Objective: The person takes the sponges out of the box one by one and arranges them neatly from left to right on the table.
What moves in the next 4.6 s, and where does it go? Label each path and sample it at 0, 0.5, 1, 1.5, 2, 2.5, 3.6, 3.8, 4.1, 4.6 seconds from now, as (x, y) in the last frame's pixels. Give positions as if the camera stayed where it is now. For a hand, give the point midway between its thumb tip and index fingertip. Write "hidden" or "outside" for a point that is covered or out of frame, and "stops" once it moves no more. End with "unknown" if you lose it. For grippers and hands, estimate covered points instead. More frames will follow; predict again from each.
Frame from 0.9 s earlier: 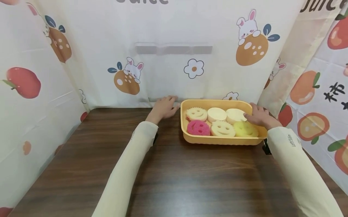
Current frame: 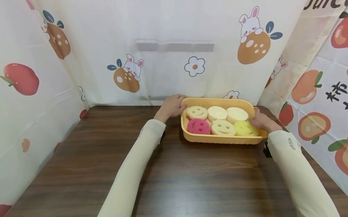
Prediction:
left hand: (188, 100) (191, 101) (195, 102) (196, 104) (198, 105) (200, 107) stops

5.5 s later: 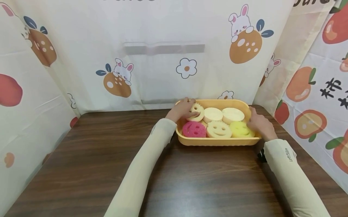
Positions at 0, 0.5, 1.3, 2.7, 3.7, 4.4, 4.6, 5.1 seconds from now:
cream smiley sponge with pink underside: (194, 112) (194, 112) (194, 111) (190, 104) (178, 101) (170, 101) (167, 101) (159, 104)
left hand: (198, 107) (198, 105) (197, 104) (187, 95) (173, 92) (165, 91) (162, 92) (154, 95)

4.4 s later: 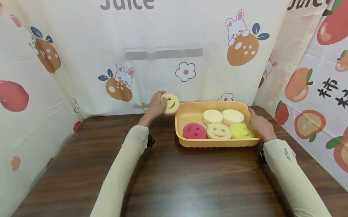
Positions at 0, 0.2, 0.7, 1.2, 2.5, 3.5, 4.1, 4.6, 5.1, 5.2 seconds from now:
cream smiley sponge with pink underside: (170, 104) (166, 104) (159, 106) (152, 108) (134, 113) (122, 118) (116, 121) (115, 124) stops
left hand: (165, 94) (162, 95) (154, 98) (146, 98) (126, 105) (113, 110) (106, 113) (103, 117) stops

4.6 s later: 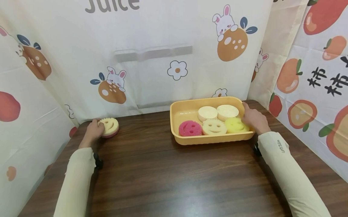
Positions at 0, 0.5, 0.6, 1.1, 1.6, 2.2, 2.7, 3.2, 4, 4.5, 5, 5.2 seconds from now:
left hand: (98, 121) (98, 122) (98, 122) (98, 122) (99, 122) (102, 118) (105, 115) (110, 114) (123, 110) (135, 107) (145, 108) (146, 108)

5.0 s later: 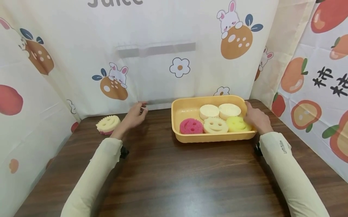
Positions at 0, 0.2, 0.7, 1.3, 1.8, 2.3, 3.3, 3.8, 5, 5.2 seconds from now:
left hand: (147, 106) (148, 106) (157, 105) (166, 105) (173, 106) (179, 108) (191, 113) (195, 116) (197, 122) (196, 122)

